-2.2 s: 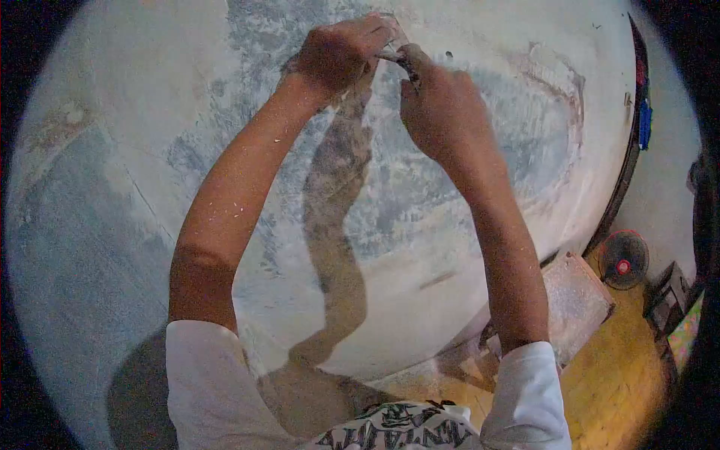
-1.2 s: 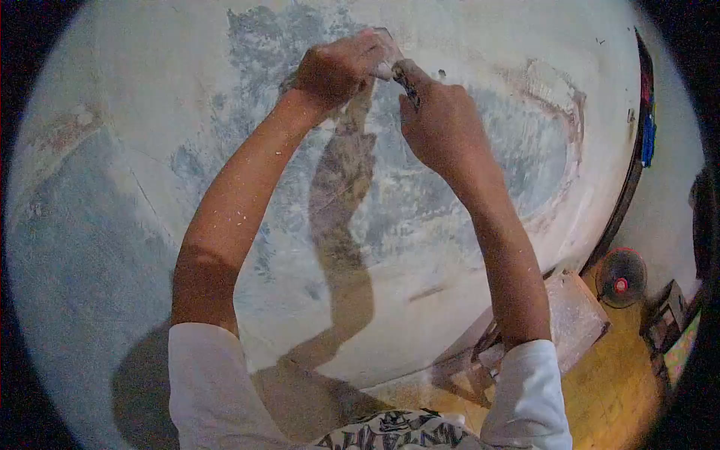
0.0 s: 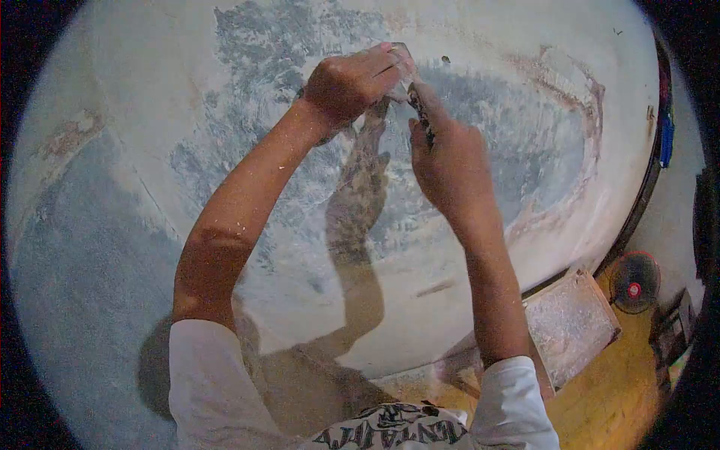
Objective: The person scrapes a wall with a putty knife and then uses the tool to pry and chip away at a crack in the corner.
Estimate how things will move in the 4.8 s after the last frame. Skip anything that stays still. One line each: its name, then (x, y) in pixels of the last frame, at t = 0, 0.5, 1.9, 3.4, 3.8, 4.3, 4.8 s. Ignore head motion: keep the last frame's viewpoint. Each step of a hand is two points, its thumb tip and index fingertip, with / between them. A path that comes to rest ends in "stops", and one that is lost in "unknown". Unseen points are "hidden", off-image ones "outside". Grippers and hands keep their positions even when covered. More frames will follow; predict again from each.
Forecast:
putty knife with black paint-stained handle: (414, 97) (417, 97) (431, 93) (464, 69) (449, 83) (424, 101) (407, 103)
thin flat metal scraper: (349, 103) (344, 106) (356, 100) (380, 92) (378, 100) (375, 80) (373, 61)
left hand: (387, 90)/(402, 66) (388, 84)/(405, 67) (398, 82)/(411, 67) (415, 80)/(428, 52) (414, 77)/(426, 60) (400, 54)/(389, 81) (393, 43)/(389, 65)
right hand: (417, 128)/(419, 91) (420, 120)/(420, 90) (439, 120)/(433, 82) (485, 85)/(462, 57) (464, 111)/(454, 66) (429, 116)/(420, 78) (420, 96)/(403, 113)

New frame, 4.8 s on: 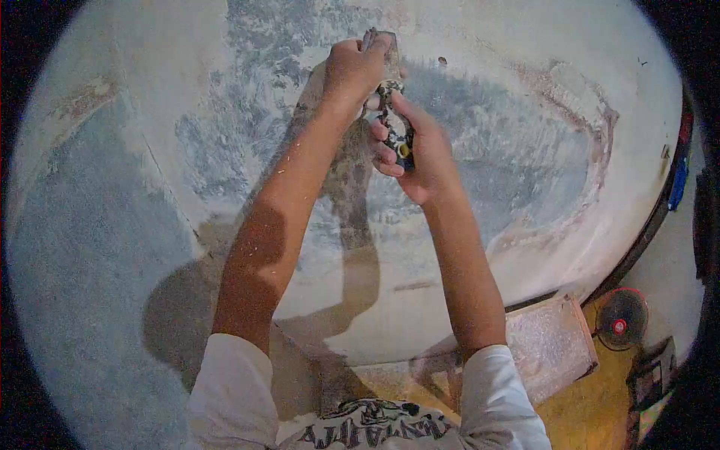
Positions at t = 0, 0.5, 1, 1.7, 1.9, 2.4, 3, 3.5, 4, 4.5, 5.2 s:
putty knife with black paint-stained handle: (391, 99) (398, 101) (402, 99) (410, 101) (409, 100) (401, 86) (399, 82) (396, 94) (415, 83) (389, 80) (362, 97)
thin flat metal scraper: (367, 56) (367, 49) (365, 51) (369, 57) (370, 56) (360, 43) (364, 38) (364, 44) (362, 74) (359, 81) (339, 131)
left hand: (388, 40)/(384, 60) (393, 36)/(384, 60) (384, 39)/(375, 59) (391, 40)/(381, 67) (389, 42)/(381, 68) (378, 25)/(373, 52) (383, 27)/(375, 50) (377, 29)/(368, 55) (393, 49)/(389, 78) (378, 60)/(384, 85) (338, 79)/(388, 86)
right hand: (400, 93)/(380, 109) (403, 88)/(391, 101) (407, 88)/(398, 99) (414, 92)/(408, 109) (413, 94)/(407, 108) (401, 75)/(395, 90) (402, 75)/(394, 90) (396, 78)/(391, 94) (417, 108)/(421, 84) (394, 105)/(394, 53) (349, 93)/(369, 44)

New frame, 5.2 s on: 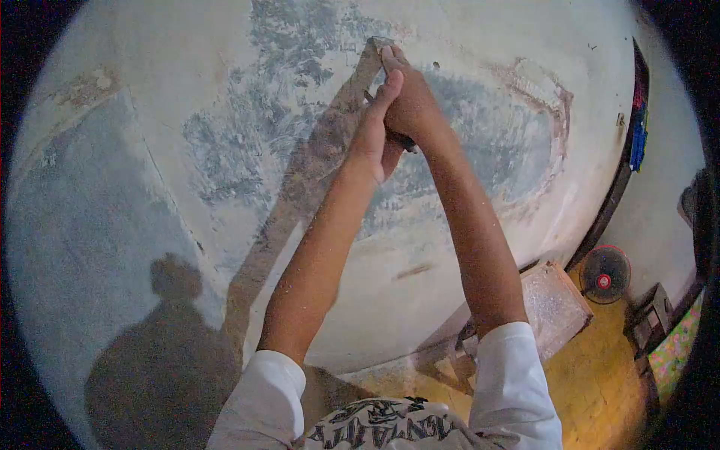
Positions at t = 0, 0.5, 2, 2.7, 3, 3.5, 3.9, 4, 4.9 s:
putty knife with black paint-stained handle: (391, 92) (377, 86) (394, 92) (402, 87) (404, 93) (402, 90) (405, 90) (406, 90) (415, 82)
thin flat metal scraper: (381, 118) (369, 132) hidden hidden hidden hidden hidden hidden hidden
left hand: (395, 74)/(412, 84) (385, 62)/(390, 68) (399, 63)/(399, 63) (392, 60)/(413, 64) (393, 66)/(414, 68) (391, 67)/(413, 69) (395, 69)/(411, 69) (397, 70)/(413, 70) (404, 66)/(417, 65)
right hand: (375, 90)/(388, 50) (354, 69)/(371, 46) (371, 67)/(381, 46) (394, 68)/(392, 41) (394, 75)/(387, 46) (394, 73)/(389, 42) (394, 72)/(389, 42) (395, 73)/(391, 42) (409, 65)/(397, 37)

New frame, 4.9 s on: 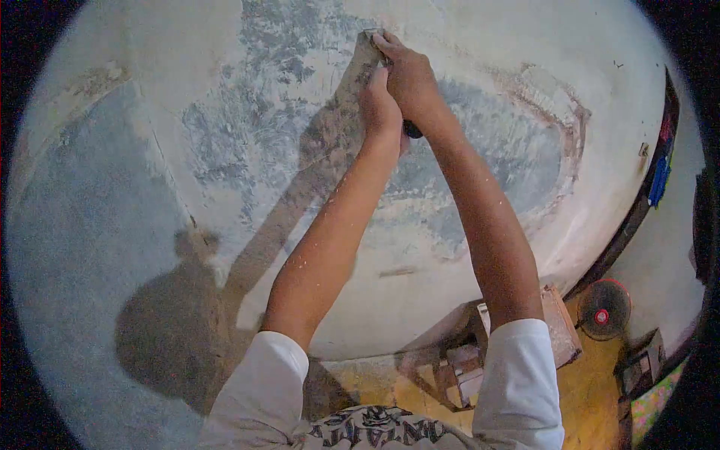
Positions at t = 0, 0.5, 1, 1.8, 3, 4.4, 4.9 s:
thin flat metal scraper: hidden hidden (399, 139) (397, 134) hidden (391, 121) (390, 119)
left hand: (380, 65)/(400, 65) (370, 65)/(395, 61) (377, 77)/(399, 72) (379, 68)/(394, 71) (384, 59)/(390, 61) (382, 60)/(382, 64) (384, 56)/(384, 58)
right hand: (387, 65)/(377, 35) (377, 64)/(369, 37) (383, 81)/(378, 48) (373, 74)/(372, 40) (372, 66)/(372, 33) stops

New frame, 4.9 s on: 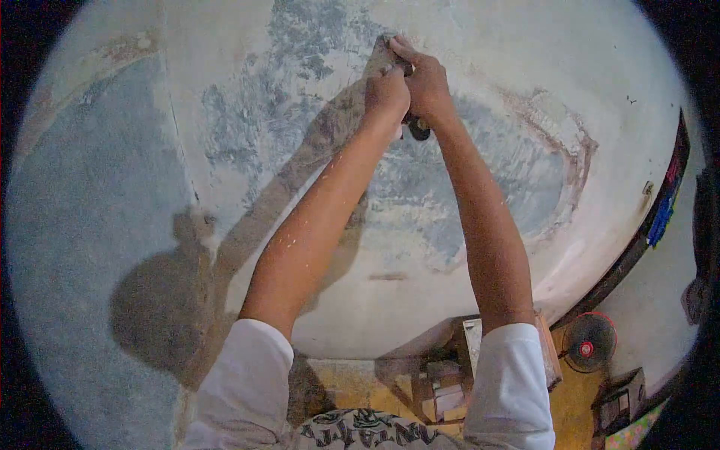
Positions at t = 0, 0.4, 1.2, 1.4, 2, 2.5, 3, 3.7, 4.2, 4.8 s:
putty knife with black paint-stained handle: (408, 83) (407, 71) (403, 69) (405, 79) (407, 75) (407, 83) (405, 127) (371, 182) (319, 230) (429, 172)
thin flat metal scraper: (399, 126) (399, 115) (395, 111) (396, 123) (396, 119) (398, 126) (393, 175) (350, 198) (298, 235) (405, 174)
left hand: (401, 65)/(401, 68) (393, 54)/(400, 63) (393, 54)/(397, 57) (392, 63)/(393, 66) (394, 55)/(397, 57) (395, 63)/(396, 65) (396, 110)/(401, 108) (357, 184)/(368, 195) (305, 223)/(317, 227) (404, 161)/(404, 165)
right hand: (389, 68)/(393, 39) (387, 58)/(388, 28) (384, 57)/(389, 26) (382, 64)/(388, 36) (387, 62)/(390, 33) (384, 67)/(389, 39) (390, 116)/(393, 84) (372, 223)/(370, 175) (319, 272)/(321, 233) (432, 218)/(433, 167)

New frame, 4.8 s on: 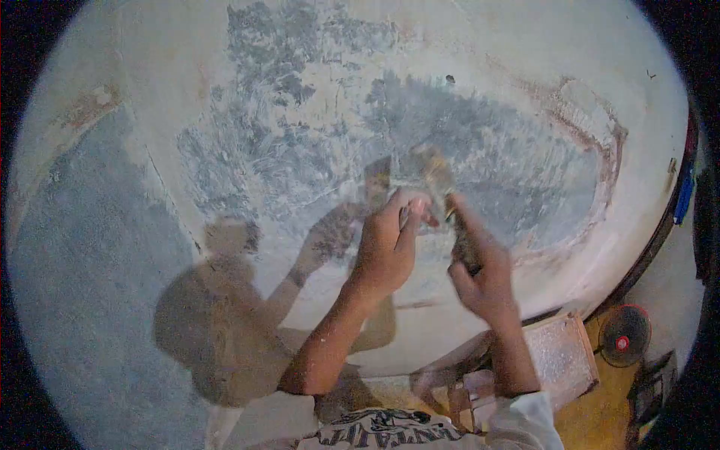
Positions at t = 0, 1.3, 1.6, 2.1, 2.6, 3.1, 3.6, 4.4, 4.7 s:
putty knife with black paint-stained handle: (452, 208) (468, 85) (467, 84) (421, 102) (404, 93) (404, 91) (403, 87) (411, 87) (411, 85)
thin flat metal scraper: (422, 216) (382, 105) (383, 104) (351, 98) (335, 84) stops
left hand: (419, 200)/(420, 201) (409, 91)/(422, 67) (411, 87)/(428, 64) (391, 83)/(405, 70) (384, 72)/(384, 66) (382, 67)/(395, 58) (381, 61)/(384, 53) (380, 69)/(387, 58) (378, 68)/(384, 56)
right hand: (460, 265)/(458, 202) (502, 106)/(463, 72) (496, 113)/(468, 76) (430, 142)/(423, 97) (400, 132)/(400, 98) (394, 123)/(403, 106) (402, 117)/(402, 85) (416, 124)/(407, 81) (419, 117)/(409, 76)

